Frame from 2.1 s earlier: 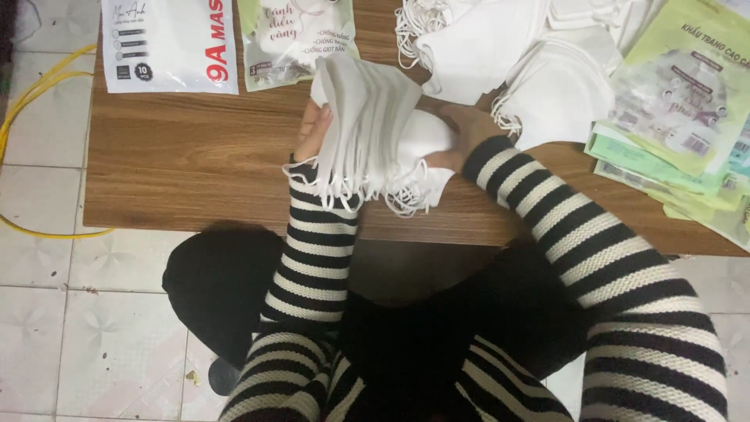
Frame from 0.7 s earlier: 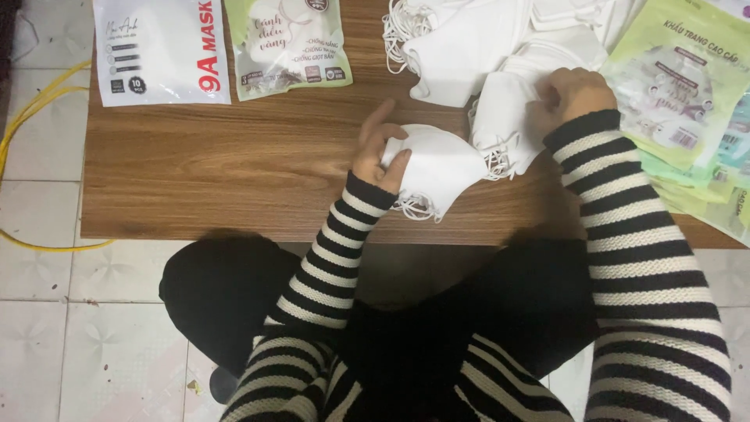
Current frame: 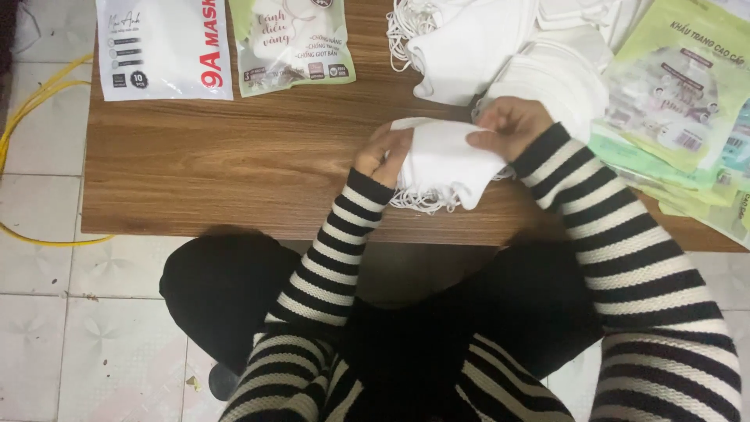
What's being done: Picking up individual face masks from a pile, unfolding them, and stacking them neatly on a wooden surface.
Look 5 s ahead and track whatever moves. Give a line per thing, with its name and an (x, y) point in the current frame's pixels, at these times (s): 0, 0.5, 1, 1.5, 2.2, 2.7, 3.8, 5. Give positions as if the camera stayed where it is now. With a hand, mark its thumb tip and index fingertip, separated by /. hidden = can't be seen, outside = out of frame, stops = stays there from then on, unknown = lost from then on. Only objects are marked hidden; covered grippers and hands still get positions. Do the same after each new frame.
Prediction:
stack of white face masks: (422, 170) (435, 165) (431, 163) (432, 162) (426, 152) (422, 166) (431, 167) (414, 147)
white face mask: (451, 159) (442, 158) (438, 155) (439, 155) (430, 138) hidden hidden hidden
white face mask: hidden hidden (517, 109) (519, 108) (536, 90) (455, 157) (455, 174) (398, 121)
left hand: (405, 140)/(418, 134) (410, 146)/(410, 140) (408, 145)/(410, 139) (408, 145)/(409, 138) (390, 131)/(390, 119) (410, 139)/(406, 129) (419, 151)/(429, 136) (353, 118)/(365, 109)
right hand: (470, 136)/(480, 128) (536, 93)/(531, 88) (541, 99)/(547, 86) (543, 102)/(545, 91) (586, 71)/(606, 45) (482, 127)/(475, 116) (464, 148)/(467, 137) (524, 119)/(530, 84)

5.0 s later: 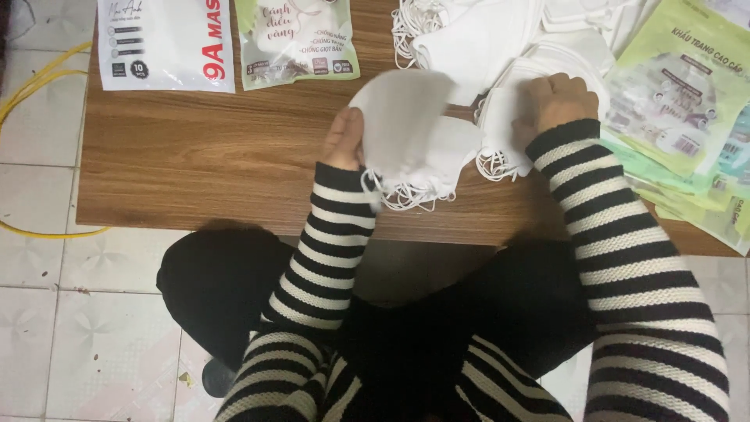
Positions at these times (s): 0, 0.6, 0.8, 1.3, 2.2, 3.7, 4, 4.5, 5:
stack of white face masks: (416, 147) (418, 149) (424, 151) (420, 150) (437, 169) (421, 160) (437, 172) (441, 175) (428, 155)
white face mask: (401, 120) (419, 134) (426, 137) (418, 138) hidden hidden hidden hidden hidden
white face mask: (513, 111) (519, 110) (526, 108) (510, 127) (452, 175) (416, 151) hidden hidden hidden
white face mask: hidden hidden hidden hidden hidden (465, 180) (457, 180) (453, 181) (434, 148)
left hand: (356, 115)/(368, 107) (370, 122)/(373, 113) (375, 123)/(381, 112) (387, 129)/(393, 115) (419, 147)/(425, 132) (406, 134)/(407, 122) (418, 147)/(423, 131) (425, 152)/(432, 136) (392, 127)/(394, 121)
right hand: (523, 121)/(531, 86) (542, 109)/(541, 93) (561, 95)/(563, 85) (544, 94)/(557, 83) (456, 147)/(463, 140) (470, 146)/(479, 136) (460, 152)/(465, 142) (453, 155)/(459, 145) (523, 120)/(532, 97)

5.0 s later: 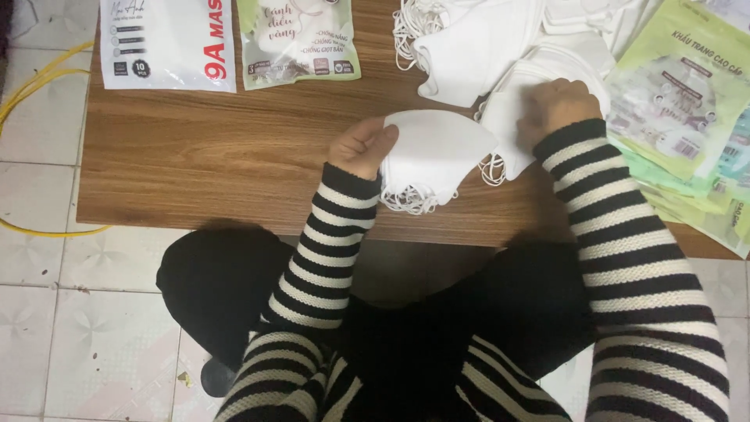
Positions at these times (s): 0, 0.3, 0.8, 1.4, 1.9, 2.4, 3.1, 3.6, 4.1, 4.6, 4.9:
white face mask: (511, 117) (510, 117) (528, 84) (456, 165) (447, 166) (446, 170) (445, 160) (443, 159) (444, 159) (437, 155) hidden
white face mask: hidden hidden hidden hidden hidden hidden (518, 109) (518, 109) (518, 108) (558, 70) (478, 157)
left hand: (394, 128)/(396, 121) (392, 129)/(394, 121) (389, 132)/(392, 118) (405, 133)/(406, 124) (410, 135)/(415, 132) (427, 148)/(423, 137) (406, 144)/(408, 132) (405, 140)/(407, 131) (406, 143)/(408, 132) (403, 141)/(403, 127) (405, 133)/(404, 124)
right hand: (526, 121)/(534, 98) (530, 116)/(531, 102) (571, 72)/(584, 69) (472, 139)/(474, 124) (459, 147)/(464, 135) (447, 147)/(460, 137) (554, 99)/(558, 82) (553, 90)/(558, 87) (551, 94)/(547, 90) (592, 64)/(613, 47) (487, 130)/(486, 108)

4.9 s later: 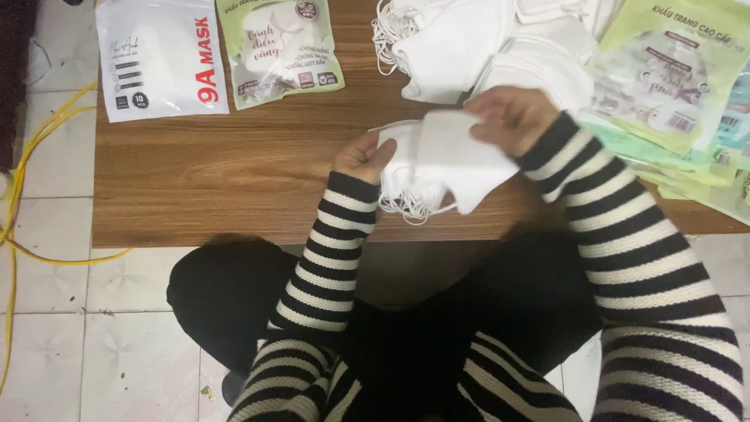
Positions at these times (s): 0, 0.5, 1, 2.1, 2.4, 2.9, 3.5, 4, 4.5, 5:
stack of white face masks: (408, 164) (424, 167) (425, 164) (426, 163) (427, 163) (427, 162) (407, 166) (426, 167) stops
white face mask: (466, 156) (438, 164) (431, 158) (428, 159) (429, 159) (430, 158) hidden hidden hidden hidden
white face mask: hidden hidden hidden (505, 106) (506, 104) (519, 97) (467, 160) (437, 167) stops
left hand: (390, 140)/(391, 131) (400, 144)/(400, 136) (389, 147)/(392, 133) (390, 151)/(390, 137) (392, 151)/(393, 136) (392, 149)/(392, 135) (392, 149)/(394, 135) (405, 147)/(405, 135) (396, 152)/(390, 134) (397, 153)/(392, 135)
right hand: (472, 129)/(469, 107) (446, 140)/(447, 125) (526, 89)/(520, 77) (536, 92)/(542, 79) (539, 88)/(539, 82) (566, 72)/(564, 62) (484, 121)/(478, 113) (454, 133)/(444, 127) (529, 95)/(540, 71) (519, 104)/(529, 90)

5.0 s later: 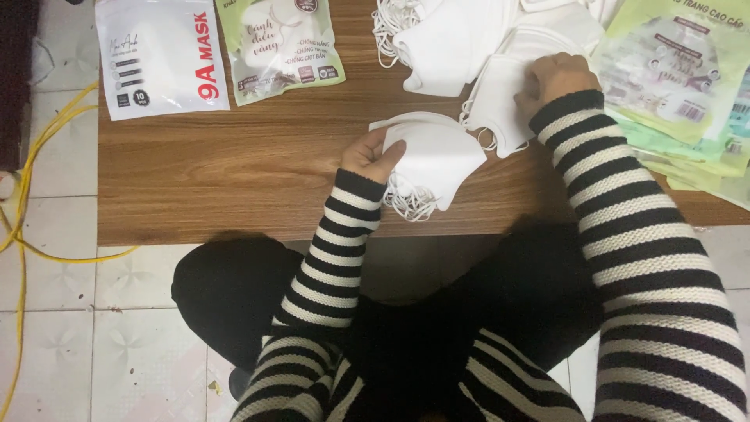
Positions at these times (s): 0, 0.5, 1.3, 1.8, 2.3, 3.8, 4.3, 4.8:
white face mask: (504, 103) (513, 69) (440, 164) (440, 161) (440, 162) (438, 162) (438, 161) hidden
white face mask: hidden hidden hidden (507, 102) (505, 103) (529, 84) (516, 92) (450, 167)
right hand: (527, 94)/(538, 79) (554, 54)/(558, 49) (445, 143)/(450, 132) (536, 90)/(540, 74) (534, 93)/(539, 88) (562, 72)/(573, 52) (542, 67)/(553, 58) (443, 149)/(450, 138)

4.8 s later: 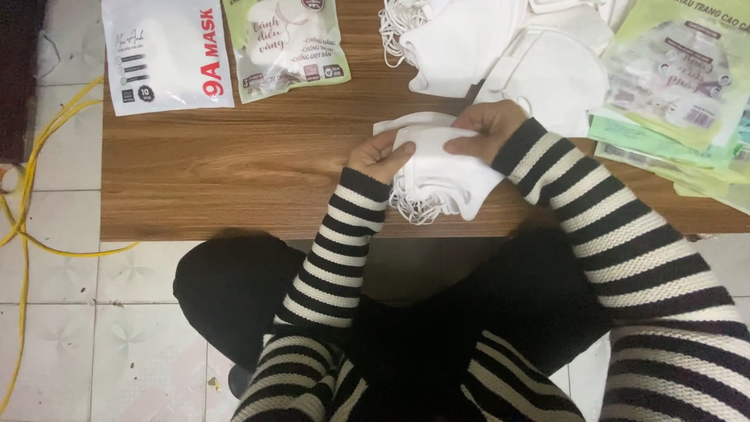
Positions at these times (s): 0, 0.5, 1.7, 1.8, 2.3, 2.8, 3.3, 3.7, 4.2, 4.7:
stack of white face masks: (434, 166) (417, 146) (404, 132) (411, 142) (423, 153) (405, 150) (423, 153) (436, 158) (434, 159) (419, 157)
white face mask: (455, 168) (426, 134) (410, 120) (415, 134) (428, 146) hidden hidden hidden hidden hidden
white face mask: hidden hidden (548, 90) (552, 87) (539, 96) (464, 140) (431, 156) (442, 160) (440, 153) (356, 86)
left hand: (413, 144)/(410, 133) (385, 125)/(379, 112) (363, 126)/(361, 110) (376, 133)/(372, 110) (395, 151)/(398, 111) (397, 136)/(404, 126) (410, 126)/(411, 129) (421, 126)/(423, 138) (412, 132)/(412, 135) (315, 57)/(330, 54)
right hand: (447, 149)/(455, 138) (482, 79)/(479, 84) (550, 108)/(585, 63) (554, 104)/(596, 56) (575, 67)/(577, 59) (482, 107)/(490, 96) (439, 134)/(445, 118) (439, 133)/(439, 117) (474, 103)/(476, 93) (421, 157)/(428, 97)

